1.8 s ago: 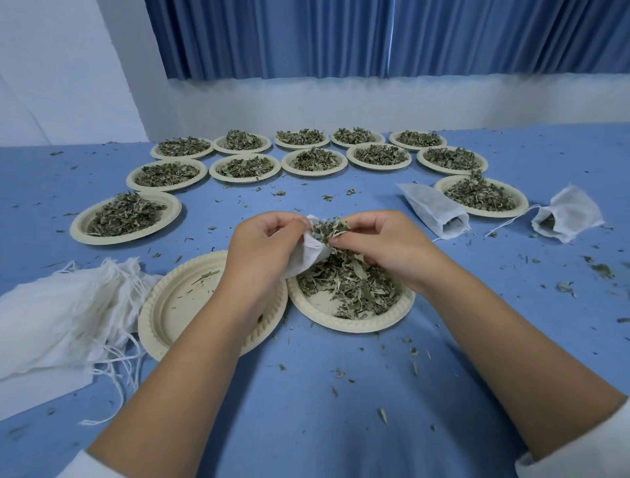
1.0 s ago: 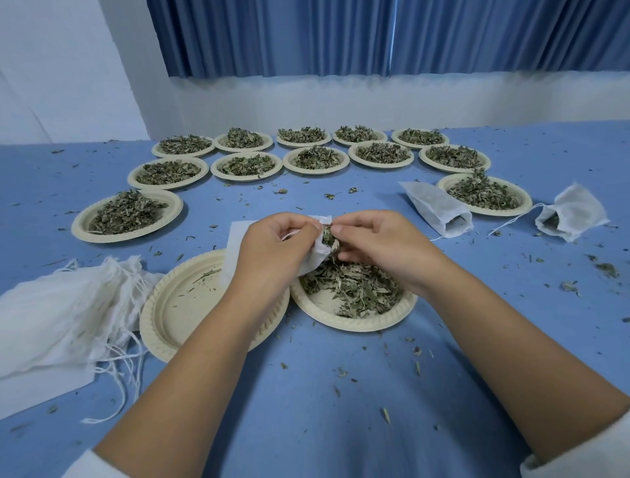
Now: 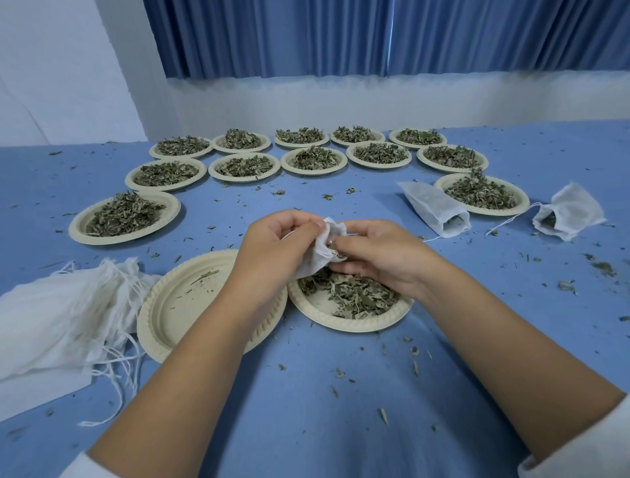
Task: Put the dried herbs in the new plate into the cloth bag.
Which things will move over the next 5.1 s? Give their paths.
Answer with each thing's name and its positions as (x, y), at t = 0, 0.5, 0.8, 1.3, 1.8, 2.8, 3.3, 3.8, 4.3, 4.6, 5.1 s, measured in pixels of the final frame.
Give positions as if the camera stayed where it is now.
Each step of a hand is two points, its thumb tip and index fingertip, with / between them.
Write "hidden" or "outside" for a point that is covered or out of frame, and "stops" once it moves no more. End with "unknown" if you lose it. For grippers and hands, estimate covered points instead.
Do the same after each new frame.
white drawstring cloth bag: (319, 249) (317, 250) (308, 247) (314, 250) (332, 254) (306, 242) (297, 236) (307, 244) (309, 246) (311, 250) (310, 253)
clump of dried herbs: hidden hidden hidden hidden hidden (342, 275) (346, 249) (356, 217) (352, 213) (345, 221) (333, 231)
left hand: (318, 225)/(327, 228) (314, 224)/(321, 228) (306, 219)/(316, 222) (314, 223)/(323, 227) (333, 232)/(341, 236) (294, 213)/(302, 216) (283, 210)/(292, 213) (297, 218)/(306, 224) (298, 223)/(308, 227) (305, 225)/(316, 228) (307, 224)/(315, 226)
right hand: (322, 241)/(317, 233) (324, 238)/(334, 232) (332, 230)/(330, 224) (321, 249)/(327, 243) (329, 256)/(329, 250) (332, 286)/(329, 264) (333, 254)/(335, 239) (357, 206)/(349, 193) (360, 200)/(351, 191) (348, 213)/(341, 205) (324, 236)/(330, 221)

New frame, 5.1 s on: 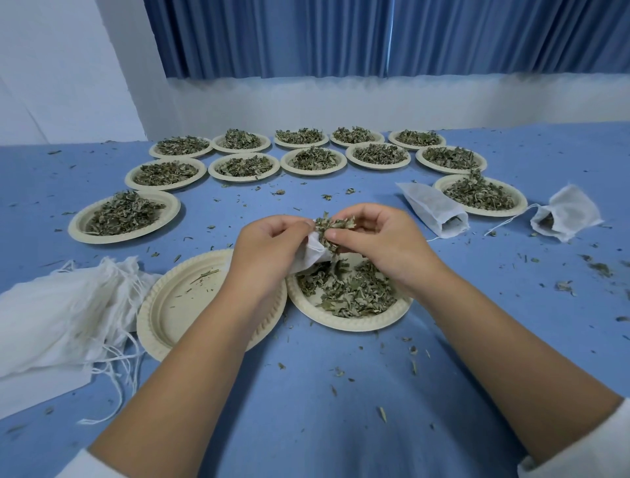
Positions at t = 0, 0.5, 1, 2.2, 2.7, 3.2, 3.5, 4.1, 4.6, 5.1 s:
white drawstring cloth bag: (310, 252) (310, 252) (311, 254) (330, 259) (303, 245) (308, 247) (308, 247) (307, 246) (311, 256) (315, 256)
clump of dried herbs: (333, 231) (333, 235) (328, 243) hidden hidden hidden hidden hidden hidden hidden
clump of dried herbs: hidden hidden hidden hidden hidden (346, 270) (344, 275) (351, 243) (333, 237) (335, 244)
left hand: (307, 224)/(315, 226) (311, 225)/(318, 228) (309, 226)/(317, 227) (331, 239)/(340, 244) (292, 219)/(302, 222) (300, 224)/(309, 226) (298, 224)/(308, 225) (296, 221)/(306, 223) (308, 231)/(318, 232) (316, 231)/(323, 234)
right hand: (324, 236)/(329, 220) (319, 247)/(328, 235) (319, 238)/(324, 238) (329, 256)/(331, 260) (322, 253)/(316, 248) (324, 284)/(318, 251) (331, 293)/(330, 262) (341, 251)/(342, 227) (322, 247)/(326, 222) (329, 260)/(331, 244)

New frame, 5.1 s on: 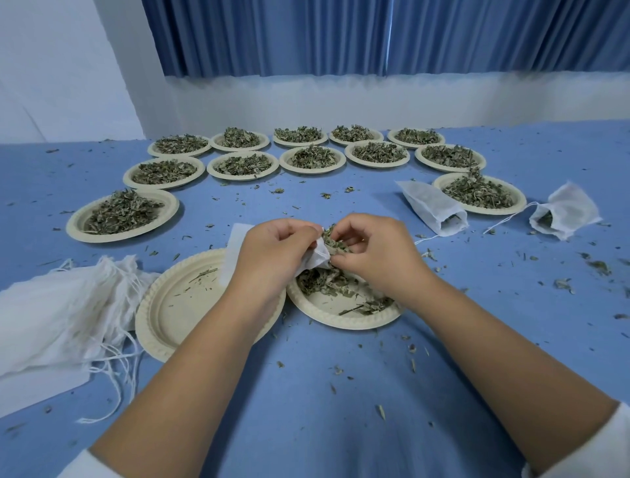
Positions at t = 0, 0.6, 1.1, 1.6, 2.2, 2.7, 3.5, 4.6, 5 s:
white drawstring cloth bag: (314, 254) (314, 250) (261, 234) (310, 246) (326, 248) (328, 251) (308, 235) (306, 233) (238, 243)
clump of dried herbs: (334, 242) (332, 240) (348, 246) (328, 243) (340, 244) (343, 256) hidden hidden hidden
clump of dried herbs: hidden hidden hidden hidden hidden hidden (331, 279) (353, 242) (342, 252)
left hand: (315, 229)/(322, 232) (314, 225)/(322, 228) (335, 233)/(344, 237) (307, 218)/(315, 222) (324, 226)/(331, 231) (323, 228)/(330, 232) (294, 210)/(300, 213) (287, 207)/(296, 211) (317, 225)/(325, 228)
right hand: (328, 259)/(330, 242) (325, 240)/(329, 228) (330, 251)/(330, 240) (332, 242)/(323, 235) (328, 239)/(321, 239) (326, 248)/(325, 238) (315, 299)/(307, 257) (340, 244)/(340, 236) (329, 258)/(325, 248)

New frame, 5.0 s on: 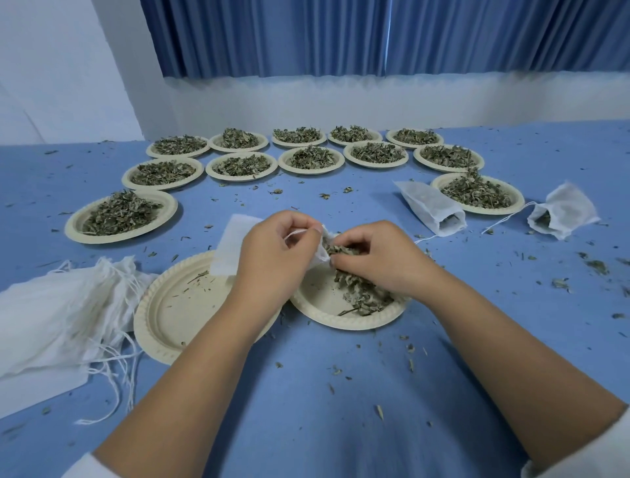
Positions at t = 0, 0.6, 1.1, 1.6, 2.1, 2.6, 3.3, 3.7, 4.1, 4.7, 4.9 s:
white drawstring cloth bag: (236, 243) (237, 248) (238, 248) (242, 248) (331, 252) (275, 243) (323, 250) (317, 244) stops
clump of dried herbs: (341, 252) (332, 241) (334, 244) (336, 246) (340, 257) hidden hidden hidden hidden hidden hidden
clump of dried herbs: (366, 296) (366, 296) (366, 296) (366, 296) (366, 296) (366, 296) (366, 296) (366, 296) (353, 294) (348, 300) (345, 300)
left hand: (315, 226)/(323, 228) (317, 228)/(323, 233) (324, 230)/(330, 234) (319, 226)/(328, 228) (332, 229)/(338, 233) (347, 240)/(353, 244) (318, 226)/(325, 228) (304, 223)/(314, 224) stops
right hand: (327, 258)/(324, 249) (337, 241)/(326, 227) (325, 247)/(325, 243) (326, 240)/(336, 229) (327, 246)/(325, 245) (335, 250)/(341, 251) (318, 252)/(321, 251) (364, 253)/(334, 260) (368, 257)/(337, 271) (367, 245)/(348, 259) (367, 252)/(346, 268)

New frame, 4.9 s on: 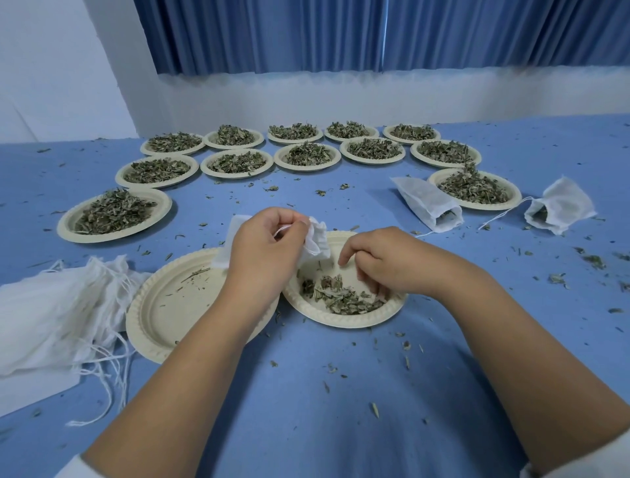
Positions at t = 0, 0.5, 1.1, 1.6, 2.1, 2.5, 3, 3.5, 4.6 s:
white drawstring cloth bag: (313, 239) (310, 236) (310, 241) (307, 242) (305, 236) (312, 243) (241, 238) (246, 242) (237, 243)
clump of dried herbs: (341, 298) (328, 295) (319, 295) (319, 293) (346, 249) (336, 243) (342, 238) (336, 249) hidden
left hand: (301, 217)/(309, 219) (297, 213)/(305, 217) (298, 214)/(305, 217) (297, 215)/(304, 217) (290, 211)/(299, 214) (315, 221)/(319, 225) (323, 229)/(325, 232) (327, 232)/(332, 235) (312, 222)/(320, 225)
right hand: (363, 249)/(342, 266) (355, 304)/(318, 272) (320, 313)/(295, 286) (312, 307)/(299, 295) (336, 255)/(330, 240) (331, 244)/(317, 240) (335, 232)/(327, 229) (323, 252)/(316, 252) (321, 249)/(317, 228)

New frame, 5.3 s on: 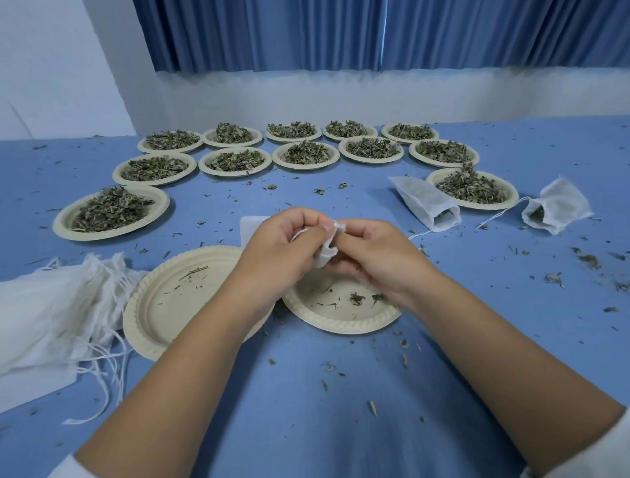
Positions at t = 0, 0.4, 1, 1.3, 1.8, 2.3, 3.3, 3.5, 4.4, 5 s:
white drawstring cloth bag: (326, 247) (267, 234) (310, 235) (303, 230) (307, 233) (306, 232) (311, 237) (312, 237) (312, 230) (333, 243)
pinch of dried herb crumbs: (357, 299) (357, 299) (357, 299) (355, 299) (351, 299) (328, 289) (322, 224) (325, 213) hidden hidden
left hand: (328, 226)/(335, 231) (335, 236)/(341, 242) (295, 214)/(303, 214) (287, 209)/(294, 211) (293, 215)/(302, 215) (290, 214)/(299, 212) (300, 216)/(308, 215) (306, 214)/(313, 216) (302, 212)/(310, 216) (330, 226)/(337, 231)
right hand: (321, 233)/(313, 236) (330, 246)/(336, 241) (337, 233)/(325, 249) (344, 263)/(307, 274) (376, 278)/(363, 305) (324, 300)/(311, 275) (323, 230)/(320, 227) (326, 220)/(323, 215) (323, 239)/(312, 220) (320, 245)/(311, 237)

